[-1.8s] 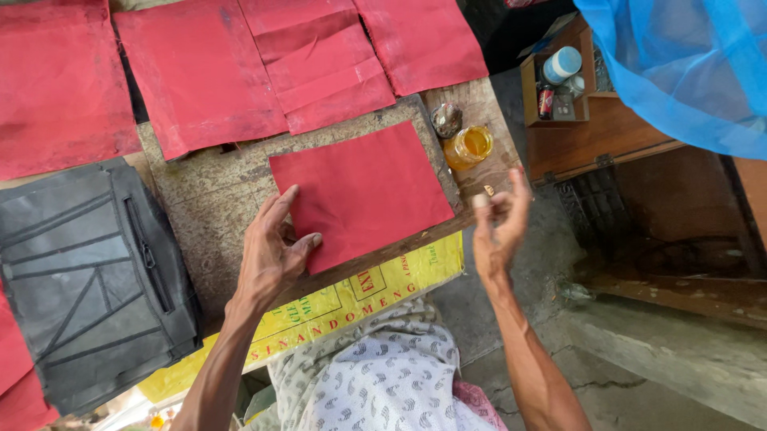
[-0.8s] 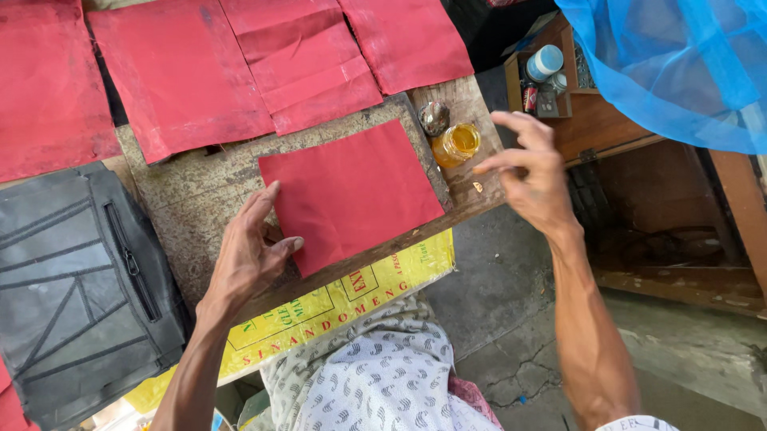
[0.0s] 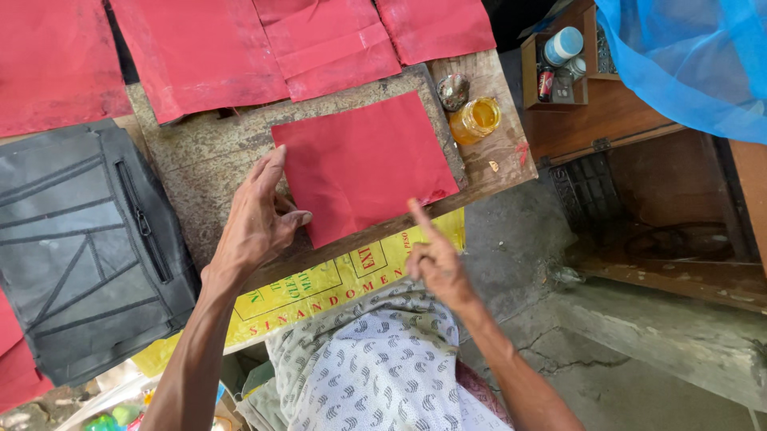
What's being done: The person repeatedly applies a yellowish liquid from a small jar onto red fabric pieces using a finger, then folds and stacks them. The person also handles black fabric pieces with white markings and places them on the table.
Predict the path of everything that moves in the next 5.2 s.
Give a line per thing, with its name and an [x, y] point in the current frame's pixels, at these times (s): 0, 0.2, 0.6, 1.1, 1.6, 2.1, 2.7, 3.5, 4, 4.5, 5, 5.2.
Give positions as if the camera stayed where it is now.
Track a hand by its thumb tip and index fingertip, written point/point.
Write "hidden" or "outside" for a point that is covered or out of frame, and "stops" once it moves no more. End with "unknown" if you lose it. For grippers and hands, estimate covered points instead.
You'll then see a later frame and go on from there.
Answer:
small red fabric rectangle: [366, 168] [368, 167] [365, 169] [368, 166] [365, 170] [376, 164] [369, 178] [455, 109] [364, 150] [357, 150] stops
left hand: [303, 214]/[284, 146] [296, 202]/[274, 144] [294, 199]/[275, 144] [299, 182]/[280, 134] [294, 165]/[292, 150] [305, 144]/[314, 141] [332, 153]/[362, 145] [421, 203]/[451, 87] [348, 179]/[321, 104] [343, 180]/[308, 106] [328, 166]/[308, 107] [325, 163]/[308, 106]
right hand: [414, 263]/[412, 203] [372, 277]/[356, 223] [434, 246]/[427, 188] [351, 286]/[319, 229] [446, 243]/[436, 184] [395, 259]/[373, 203] [352, 296]/[313, 246] [499, 144]/[472, 112] [527, 143]/[498, 128] [428, 261]/[422, 198] [397, 258]/[389, 208] [406, 256]/[397, 201]

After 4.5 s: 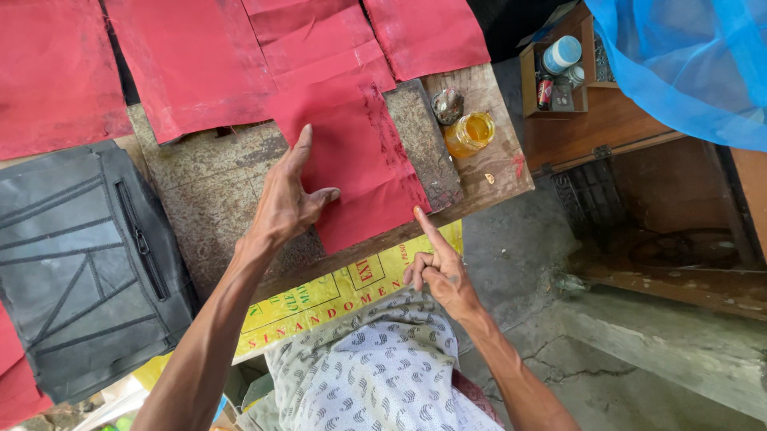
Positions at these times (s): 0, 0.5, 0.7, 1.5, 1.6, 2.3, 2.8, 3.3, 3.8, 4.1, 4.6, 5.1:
small red fabric rectangle: [354, 165] [350, 168] [351, 169] [352, 169] [349, 170] [348, 173] [352, 175] [361, 173] [365, 180] [367, 99] [329, 184] [357, 182]
left hand: [340, 195]/[305, 123] [325, 182]/[305, 125] [322, 179]/[305, 123] [321, 177]/[296, 123] [318, 178]/[295, 123] [319, 177]/[293, 123] [321, 173]/[272, 109] [315, 122]/[332, 90] [344, 192]/[402, 128] [355, 157]/[340, 38] [291, 228]/[268, 185] [315, 232]/[293, 173]
right hand: [425, 273]/[419, 211] [395, 271]/[386, 221] [404, 269]/[393, 215] [396, 284]/[374, 222] [426, 269]/[409, 208] [460, 262]/[427, 211] [426, 267]/[404, 208] [352, 316]/[331, 253] [456, 247]/[474, 202] [472, 208]/[440, 171] [439, 192]/[451, 162] [443, 200]/[487, 160]

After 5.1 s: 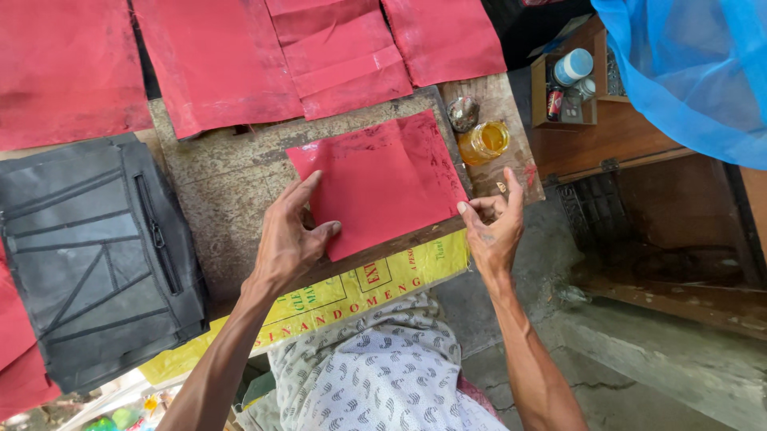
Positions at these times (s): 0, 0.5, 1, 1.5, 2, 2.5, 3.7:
left hand: [335, 229]/[317, 170] [339, 227]/[324, 165] [333, 223]/[317, 158] [334, 224]/[317, 153] [331, 222]/[317, 153] [318, 207]/[304, 158] [344, 159]/[343, 134]
right hand: [460, 204]/[507, 168] [530, 175]/[523, 144] [527, 162]/[502, 141] [483, 243]/[473, 204] [406, 278]/[401, 222] [439, 259]/[435, 203] [439, 268]/[419, 212]

